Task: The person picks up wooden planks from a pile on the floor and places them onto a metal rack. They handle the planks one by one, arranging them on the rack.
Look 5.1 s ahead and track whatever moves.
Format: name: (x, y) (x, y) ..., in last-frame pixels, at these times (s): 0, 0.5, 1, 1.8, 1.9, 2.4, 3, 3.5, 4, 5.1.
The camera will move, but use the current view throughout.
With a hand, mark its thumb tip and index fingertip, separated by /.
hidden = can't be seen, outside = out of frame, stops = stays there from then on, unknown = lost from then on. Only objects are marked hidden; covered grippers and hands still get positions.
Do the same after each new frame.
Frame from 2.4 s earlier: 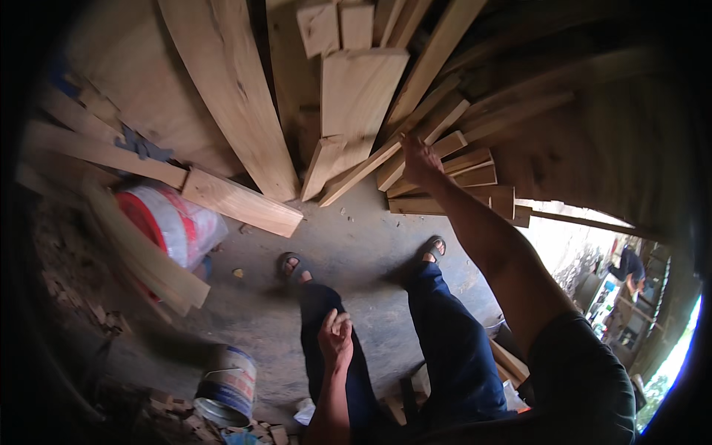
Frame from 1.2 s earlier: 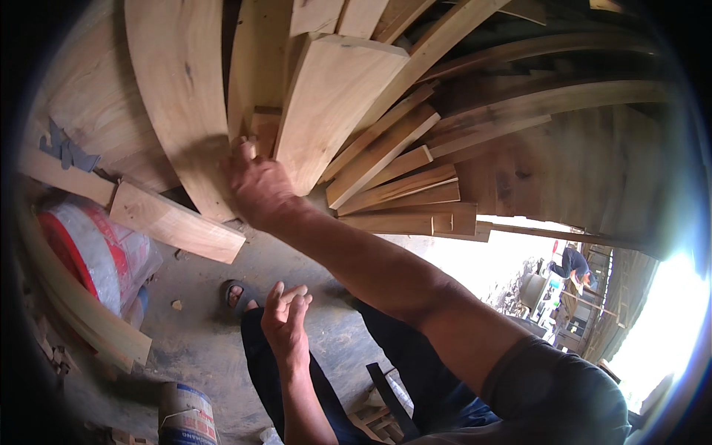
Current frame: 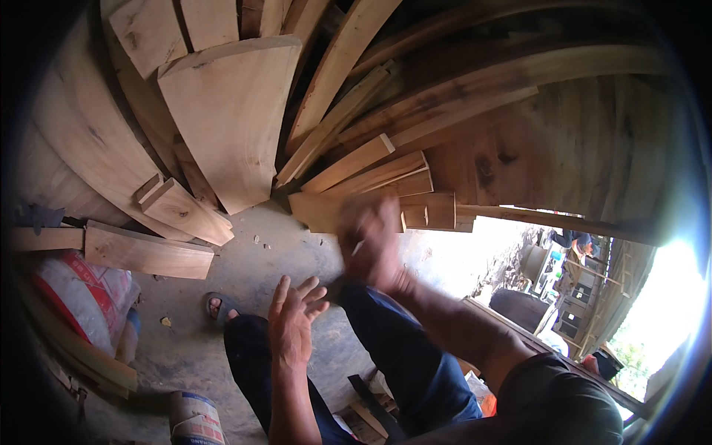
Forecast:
thick wooden plank: (328, 214) (290, 240) (288, 276) (275, 275) (273, 282) (286, 288) (282, 283) (276, 284) (282, 286) (273, 280)
narrow wooden plank: (348, 164) (348, 164) (336, 173) (290, 270) (295, 282) (298, 288) (290, 287) (303, 270) (302, 272) hidden
streaked wooden plank: (378, 176) (378, 176) (378, 176) (378, 176) (378, 176) (349, 195) (301, 293) (302, 278) (315, 295) (322, 336)
flat wooden plank: (400, 187) (400, 187) (400, 187) (400, 187) (400, 187) (400, 187) (400, 187) (400, 187) (366, 187) (296, 275)
left hand: (289, 290)/(296, 275) (266, 281)/(297, 268) (289, 310)/(307, 303) (318, 308)/(302, 301) (310, 309)/(297, 303) (316, 319)/(302, 309) (314, 313)/(289, 300) (318, 310)/(305, 302) (317, 311)/(291, 291) (293, 307)/(294, 298)
right hand: (346, 239)/(346, 223) (299, 294)/(293, 293) (371, 162)/(360, 153) (324, 336)/(320, 317) (326, 323)/(318, 299) (370, 204)/(365, 189) (322, 317)/(315, 293) (322, 346)/(330, 305) (392, 188)/(384, 165) (313, 328)/(311, 300)

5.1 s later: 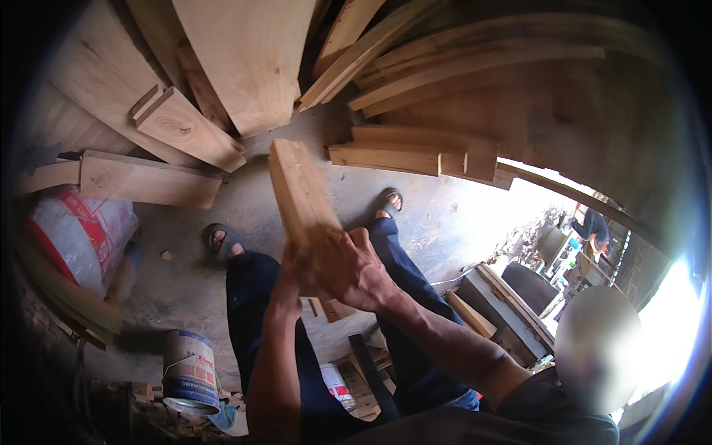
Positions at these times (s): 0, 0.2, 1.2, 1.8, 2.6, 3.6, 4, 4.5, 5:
thick wooden plank: (286, 211) (293, 204) outside hidden hidden hidden hidden hidden hidden
flat wooden plank: (311, 206) (321, 200) outside hidden hidden hidden hidden hidden hidden
left hand: (303, 243)/(306, 233) (297, 239)/(307, 229) outside unknown
right hand: (323, 270)/(325, 237) (323, 234)/(319, 219) outside unknown

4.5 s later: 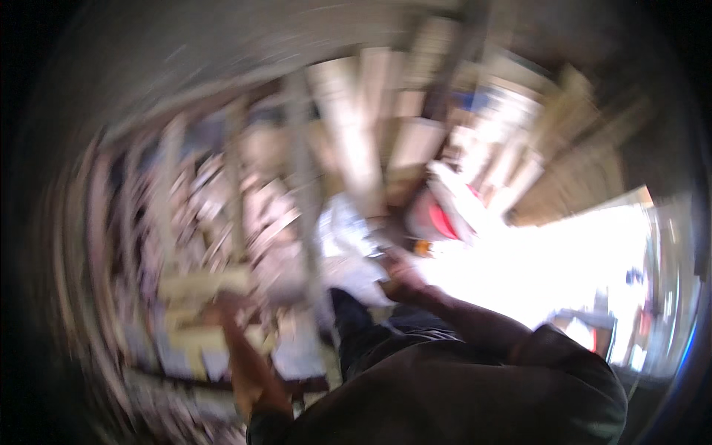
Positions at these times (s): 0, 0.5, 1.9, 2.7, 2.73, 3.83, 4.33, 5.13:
broad short wooden plank: hidden (523, 220) (523, 220) (519, 218) (518, 218) (521, 221) (533, 221) (570, 223)
long wooden plank: hidden (539, 220) (539, 220) (539, 220) (539, 220) (529, 228) (545, 228) (580, 230)
left hand: (194, 292)/(176, 294) (343, 244)/(319, 232) (537, 231)/(530, 232) (529, 218)/(520, 208) (528, 218)/(519, 208) (528, 221)/(518, 221) (540, 229)/(534, 227) (574, 247)/(569, 247)
right hand: (377, 283)/(371, 258) (508, 312)/(509, 296) (556, 230)/(552, 227) (541, 227)/(539, 223) (541, 228)/(539, 226) (531, 229)/(526, 233) (543, 232)/(539, 236) (586, 239)/(572, 244)

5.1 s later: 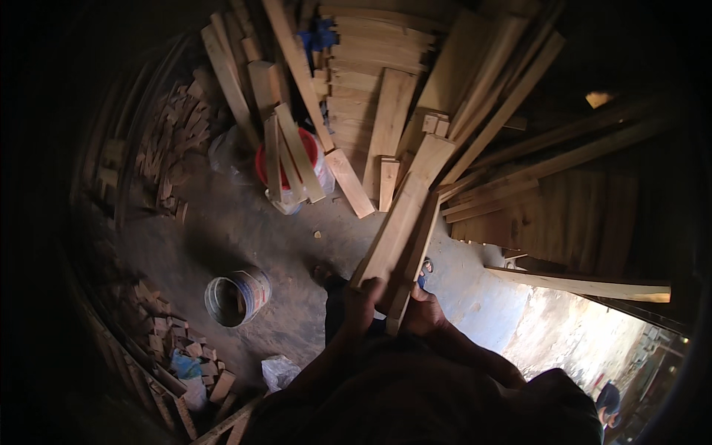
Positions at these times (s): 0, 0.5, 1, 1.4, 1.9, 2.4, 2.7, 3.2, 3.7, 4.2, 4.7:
broad short wooden plank: (392, 234) (168, 248) (87, 213) (74, 186) (98, 171) (103, 158) (108, 156) (108, 156) (108, 156) (108, 156) hidden
long wooden plank: (414, 261) (195, 248) (98, 202) (81, 172) (102, 154) (104, 147) (110, 148) (109, 145) (109, 145) (109, 145) hidden
left hand: (378, 281)/(378, 278) (186, 287)/(191, 277) (104, 236)/(107, 234) (85, 197)/(89, 196) (111, 179)/(109, 188) (120, 177)/(121, 181) (114, 187)/(115, 187) (117, 212)/(117, 201) (150, 210)/(154, 197) (182, 188)/(190, 178) (227, 214)/(235, 202)
right hand: (416, 286)/(390, 278) (228, 266)/(227, 265) (113, 212)/(119, 211) (92, 176)/(97, 181) (117, 159)/(120, 144) (116, 160)/(116, 148) (121, 159)/(114, 148) (128, 181)/(131, 163) (182, 249)/(187, 236) (215, 292)/(223, 281) (260, 319)/(271, 310)

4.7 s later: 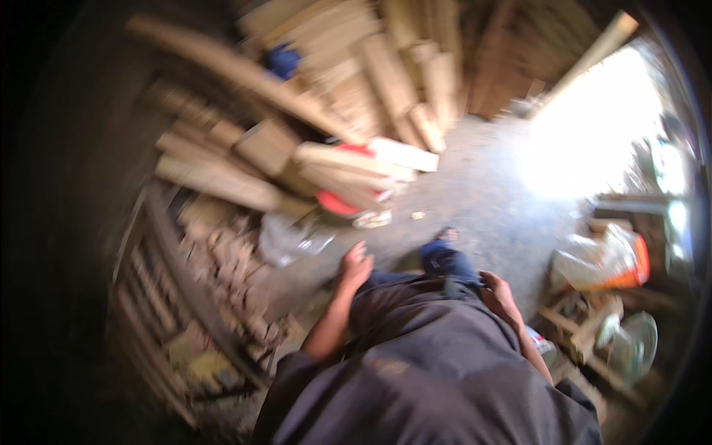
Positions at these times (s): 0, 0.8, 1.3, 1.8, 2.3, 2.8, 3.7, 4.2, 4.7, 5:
thin wooden strip: hidden (459, 89) (459, 89) (459, 89) (459, 89) (461, 89) (463, 93) (494, 96) stops
wide wooden board with blocks: (441, 89) (441, 89) (441, 89) (441, 89) (441, 89) (441, 89) (441, 89) (437, 87) (462, 121) (466, 115)
left hand: (369, 257)/(361, 244) (418, 165)/(406, 159) (424, 172)/(416, 168) (523, 169)/(510, 171) (514, 145)/(500, 149) (520, 181)/(503, 177) (500, 159)/(482, 156) (432, 62)/(422, 42) (479, 98)/(480, 92) (487, 97)/(491, 92)
right hand: (483, 290)/(481, 276) (545, 185)/(536, 172) (531, 74)/(523, 66) (508, 51)/(504, 36) (523, 59)/(524, 49) (464, 67)/(464, 58) (466, 77)/(466, 68) (506, 79)/(508, 69) (477, 93)/(470, 103) (473, 87)/(468, 95)

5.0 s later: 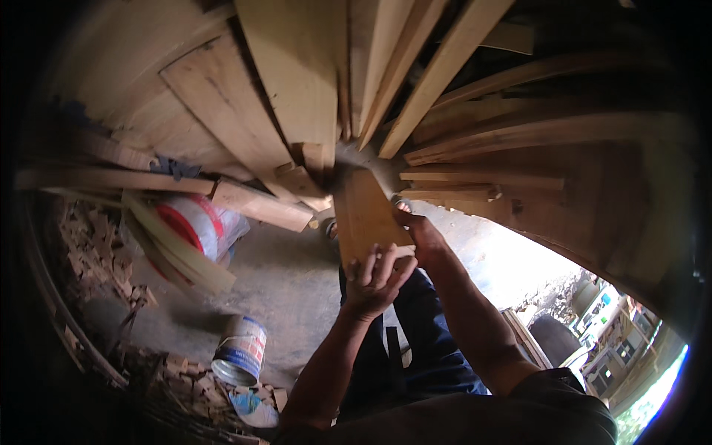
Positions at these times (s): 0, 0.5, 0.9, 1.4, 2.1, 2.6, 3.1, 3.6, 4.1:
wide wooden board with blocks: (369, 217) (372, 185) (372, 147) stops
pale wooden slat: (178, 247) (178, 247) (178, 247) (178, 247) (178, 247) (178, 247) (165, 231) (156, 257) (132, 271)
left hand: (391, 265)/(406, 262) (406, 244)/(425, 222) (352, 295)/(343, 271) (343, 389)/(328, 379) (306, 423)/(297, 419) (307, 417)/(300, 409) (282, 441)/(280, 435) (202, 422)/(197, 413) (207, 415)/(207, 408)
right hand: (393, 213)/(380, 213) (405, 174)/(384, 178) (436, 115)/(418, 124) (461, 284)/(457, 273) (384, 356)/(374, 337) (311, 327)/(307, 313) (235, 261)/(246, 238) (237, 289)/(237, 278) (199, 296)/(198, 286)

